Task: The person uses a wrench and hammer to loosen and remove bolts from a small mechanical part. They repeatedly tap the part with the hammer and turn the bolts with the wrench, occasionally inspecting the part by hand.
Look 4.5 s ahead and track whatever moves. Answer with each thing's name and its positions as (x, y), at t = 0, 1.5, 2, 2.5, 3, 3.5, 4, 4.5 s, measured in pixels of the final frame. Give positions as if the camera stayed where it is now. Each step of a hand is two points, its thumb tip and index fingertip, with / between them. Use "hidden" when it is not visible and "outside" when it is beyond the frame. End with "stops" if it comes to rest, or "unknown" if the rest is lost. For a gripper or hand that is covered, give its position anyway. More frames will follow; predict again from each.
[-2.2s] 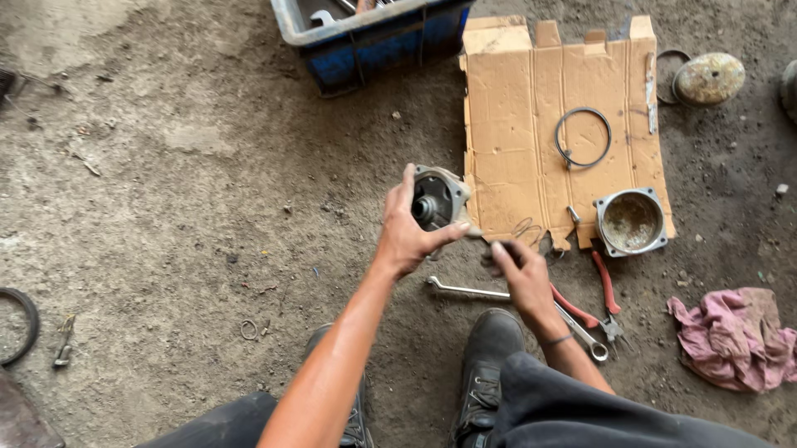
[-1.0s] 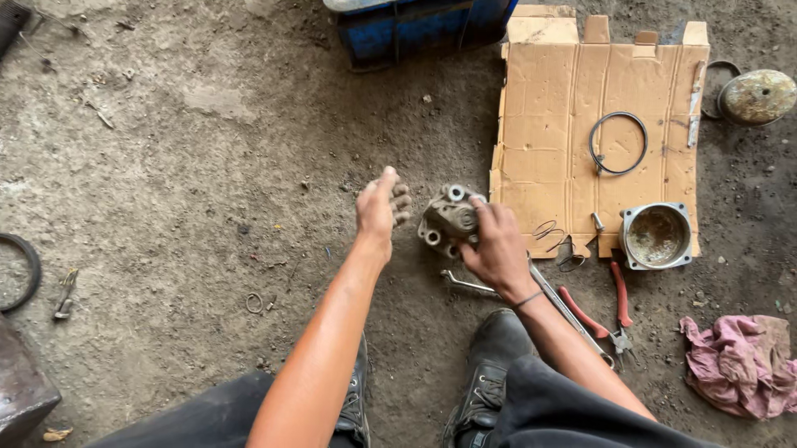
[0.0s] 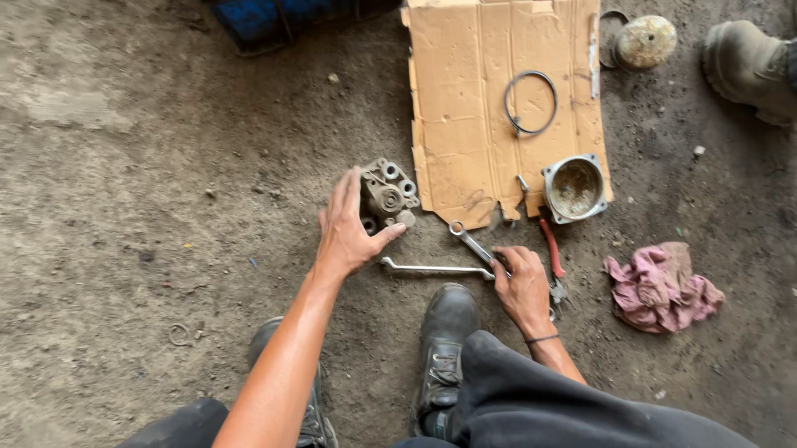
slim offset ring wrench: (438, 269) (491, 232) (484, 214) (482, 213) (477, 212) (458, 201) (468, 174) (463, 171)
left hand: (400, 229)/(349, 164) (418, 235)/(363, 162) (418, 238)/(374, 159) (429, 228)/(370, 157) (409, 225)/(367, 152) (382, 161)/(380, 161) (383, 169)/(380, 177) (392, 181)/(380, 173)
right hand: (491, 258)/(493, 247) (511, 208)/(492, 223) (517, 189)/(492, 214) (520, 189)/(488, 210) (511, 183)/(484, 202) (465, 188)/(442, 196) (475, 152)/(451, 173) (467, 151)/(446, 163)

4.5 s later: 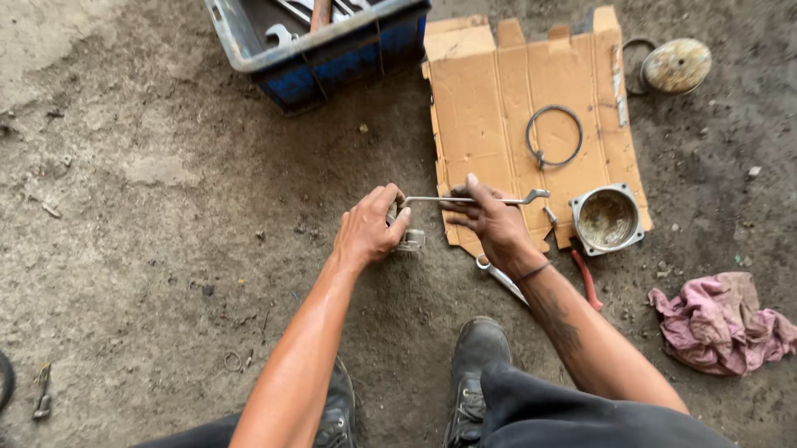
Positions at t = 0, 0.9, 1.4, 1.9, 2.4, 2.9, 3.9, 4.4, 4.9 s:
slim offset ring wrench: (476, 200) (463, 192) (466, 196) (477, 192) (477, 182) (454, 195) (454, 192) (466, 184) (459, 205)
left hand: (407, 211)/(397, 203) (390, 218)/(384, 194) (400, 218)/(398, 203) (398, 217)/(400, 192) (411, 210)/(405, 204) (399, 215)/(399, 192) (403, 219)/(403, 202) (409, 210)/(405, 194) (412, 218)/(407, 199)
right hand: (477, 182)/(459, 194) (512, 205)/(501, 185) (464, 202)/(452, 178) (446, 197)/(438, 190) (431, 188)/(447, 196) (434, 198)/(418, 186) (439, 202)/(424, 192) (424, 205)/(427, 206) (436, 202)/(422, 189)

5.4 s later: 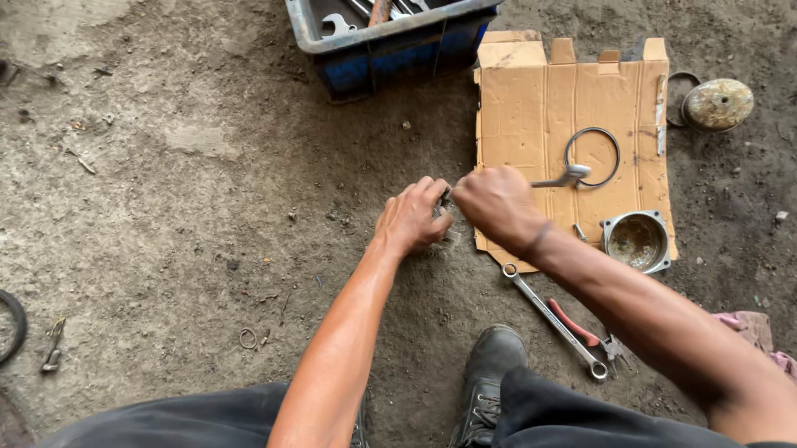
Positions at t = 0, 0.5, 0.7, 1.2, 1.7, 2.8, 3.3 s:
slim offset ring wrench: (523, 185) (513, 182) (495, 202) (514, 183) (491, 209) (507, 192) (507, 192)
left hand: (445, 214)/(441, 192) (454, 202)/(440, 186) (448, 210)/(445, 193) (447, 212)/(441, 186) (443, 219)/(443, 200) (439, 225)/(447, 156) (443, 222)/(448, 152)
right hand: (475, 198)/(480, 203) (460, 194)/(465, 201) (477, 200)/(466, 184) (469, 202)/(477, 207) (486, 211)/(467, 199) (450, 206)/(451, 207) (443, 201)/(443, 204)

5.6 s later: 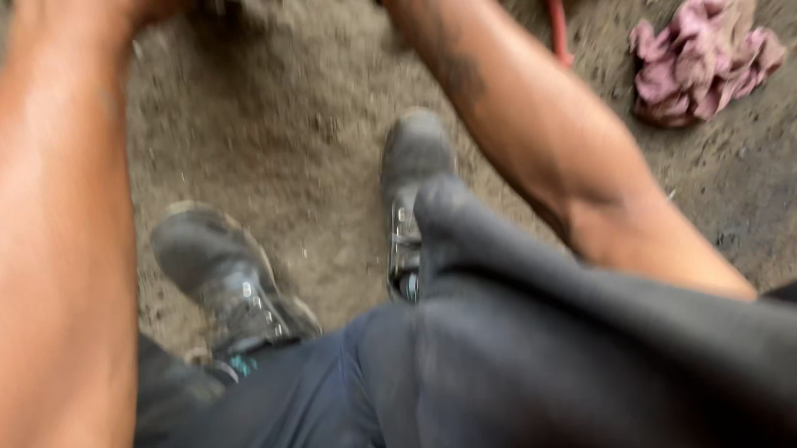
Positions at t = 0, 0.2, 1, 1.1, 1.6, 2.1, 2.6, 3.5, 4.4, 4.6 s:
grey cast metal valve body: hidden hidden (284, 33) (289, 40) (286, 33) (314, 42) (313, 48) (310, 54) (306, 56) (309, 60)

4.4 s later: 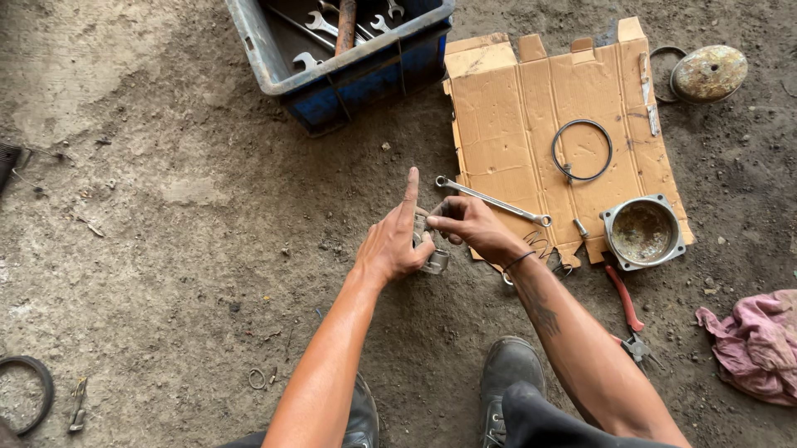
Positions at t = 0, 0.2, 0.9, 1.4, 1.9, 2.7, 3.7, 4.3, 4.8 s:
grey cast metal valve body: (430, 248) (431, 250) (427, 242) (426, 247) (426, 244) (402, 252) (383, 232) (390, 234) (427, 253)
slim offset ring wrench: (493, 200) (493, 200) (493, 200) (493, 200) (497, 204) (485, 240) (470, 225) (470, 225) (502, 215)
short steel bolt: (430, 217) (429, 216) hidden hidden (587, 224) stops
left hand: (423, 243)/(410, 167) (423, 244)/(409, 168) (424, 241)/(408, 164) (424, 243)/(409, 166) (435, 237)/(394, 169) (412, 256)/(398, 208) (405, 252)/(394, 206) (401, 267)/(404, 206) (438, 279)/(430, 230)
right hand: (433, 223)/(432, 222) (434, 222)/(429, 218) (429, 222)/(428, 222) (461, 204)/(465, 206) (499, 213)/(509, 206) (491, 246)/(501, 244) (468, 228)/(471, 226) (476, 229)/(472, 222) (507, 212)/(490, 211)

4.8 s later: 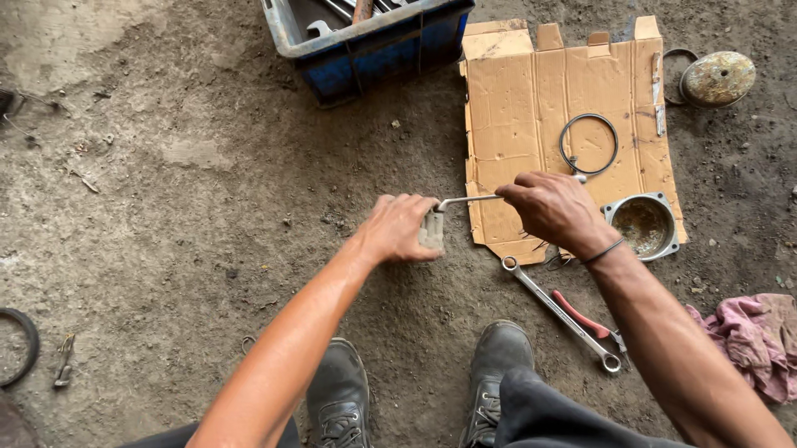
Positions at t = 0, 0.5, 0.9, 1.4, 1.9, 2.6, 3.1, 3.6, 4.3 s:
slim offset ring wrench: (511, 194) (510, 194) (493, 179) (493, 179) (493, 179) (493, 179) (493, 179) (493, 179) (499, 173)
large ring wrench: (560, 314) (560, 314) (560, 314) (560, 314) (557, 303) (539, 219) (533, 241) (528, 257) (547, 313)
left hand: (438, 255)/(432, 206) (441, 258)/(435, 203) (442, 257)/(435, 204) (446, 250)/(431, 200) (452, 249)/(435, 197) (453, 252)/(435, 206) (450, 249)/(434, 197) (453, 258)/(435, 203) (452, 262)/(432, 185)
right hand: (515, 192)/(497, 190) (504, 203)/(503, 199) (540, 132)/(535, 114) (542, 126)/(543, 114) (577, 332)/(592, 320) (562, 268)/(564, 266) (554, 270)/(550, 282) (546, 290)/(549, 298) (489, 173)/(468, 159)

